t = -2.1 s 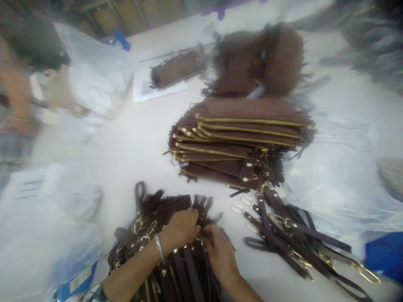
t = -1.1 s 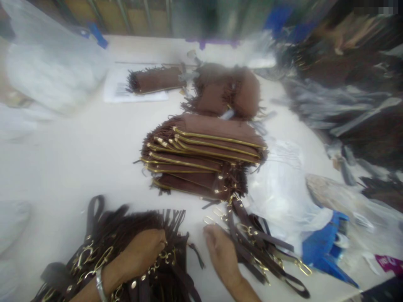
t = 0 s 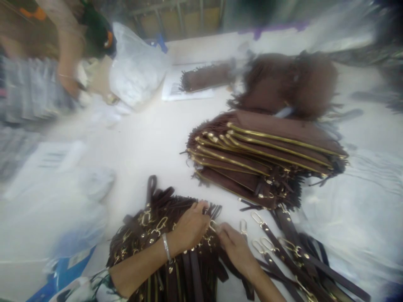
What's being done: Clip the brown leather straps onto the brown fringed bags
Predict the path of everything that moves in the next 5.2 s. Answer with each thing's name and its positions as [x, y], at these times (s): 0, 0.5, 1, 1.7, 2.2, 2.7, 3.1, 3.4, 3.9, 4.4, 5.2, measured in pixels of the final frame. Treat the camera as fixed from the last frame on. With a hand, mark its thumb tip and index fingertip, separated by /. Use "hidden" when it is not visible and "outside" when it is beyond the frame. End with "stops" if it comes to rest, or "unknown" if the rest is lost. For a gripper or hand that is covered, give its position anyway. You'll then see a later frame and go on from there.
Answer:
brown leather strap with gold clasp: [238, 264] [239, 266] [240, 268] [244, 265] [245, 265] [247, 265] [229, 262] [224, 255] [218, 258] [226, 254] [226, 254]
left hand: [206, 225]/[206, 230] [205, 224]/[206, 229] [204, 227]/[207, 230] [208, 227]/[210, 230] [207, 228]/[208, 231] [206, 229]/[207, 232] [204, 227]/[207, 229] [199, 228]/[205, 229] [199, 228]/[205, 230] [212, 234]/[212, 237] [215, 235]/[208, 237]
right hand: [220, 228]/[220, 239] [221, 227]/[214, 224] [217, 233]/[217, 239] [215, 227]/[210, 233] [214, 232]/[212, 233] [214, 233]/[213, 238] [216, 232]/[210, 233] [215, 232]/[210, 232] [217, 235]/[211, 234] [204, 273]/[200, 248] [228, 238]/[223, 233]

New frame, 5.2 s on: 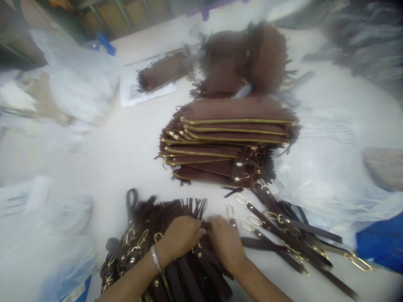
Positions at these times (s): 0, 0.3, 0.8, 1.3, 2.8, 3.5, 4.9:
brown leather strap with gold clasp: [217, 243] [218, 259] [218, 263] stops
brown leather strap with gold clasp: [233, 225] [233, 225] [239, 247] [233, 250] [233, 257] [233, 246] [234, 250]
left hand: [202, 230]/[196, 234] [199, 228]/[201, 225] [200, 228]/[198, 231] [200, 228]/[202, 225] [197, 226]/[198, 229] [196, 227]/[196, 231] [193, 227]/[195, 229]
right hand: [216, 228]/[211, 225] [209, 232]/[210, 229] [231, 218]/[235, 219] [219, 220]/[220, 223] [206, 225]/[207, 228] [207, 227]/[207, 227] [209, 229]/[206, 230]

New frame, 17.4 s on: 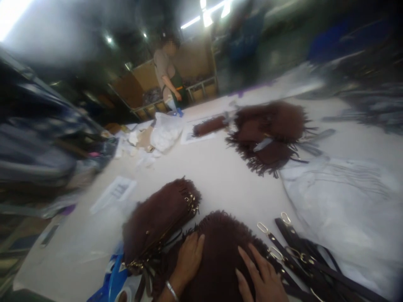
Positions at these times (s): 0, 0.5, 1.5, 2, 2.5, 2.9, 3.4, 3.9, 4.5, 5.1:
stack of brown fringed bags: [220, 260] [217, 266] [214, 270] [212, 276] [205, 273] stops
left hand: [202, 239]/[202, 236] [201, 249]/[200, 240] [190, 278]/[188, 256] [198, 275]/[195, 251] outside/[277, 293] [237, 239]/[240, 226] [263, 289]/[272, 280] outside/[275, 301] [255, 277]/[255, 283] [264, 298]/[272, 300]
right hand: [241, 275]/[242, 251] [247, 282]/[247, 257] outside/[252, 278] outside/[289, 286] outside/[283, 296] outside/[281, 293] outside/[300, 301] outside outside outside

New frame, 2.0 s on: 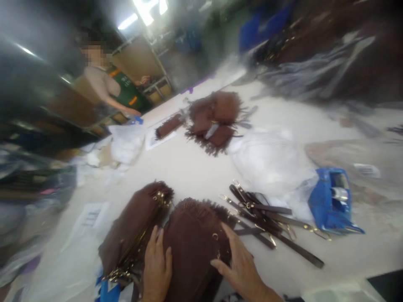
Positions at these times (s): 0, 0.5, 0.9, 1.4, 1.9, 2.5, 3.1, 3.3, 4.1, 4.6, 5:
brown leather strap with gold clasp: [250, 232] [250, 232] [250, 232] [250, 232] [250, 232] [250, 232] [250, 232] [249, 232] [252, 229] [249, 261] [248, 264]
left hand: [168, 251]/[162, 234] [213, 250]/[217, 233] [187, 210]/[189, 200] [207, 235]/[214, 227] [213, 242]/[215, 239] [196, 229]/[198, 233] [208, 241]/[215, 239] [209, 238]/[214, 236] [223, 214]/[230, 221] [220, 228]/[229, 234] [227, 244]/[231, 245]
right hand: [217, 258]/[226, 226] [225, 259]/[225, 234] [226, 260]/[224, 233] [251, 241]/[245, 234] [224, 268]/[219, 257] [211, 274]/[206, 251] [247, 263]/[248, 268] [259, 236]/[251, 231] [253, 231]/[239, 222] [228, 233]/[222, 228] [224, 246]/[222, 215]

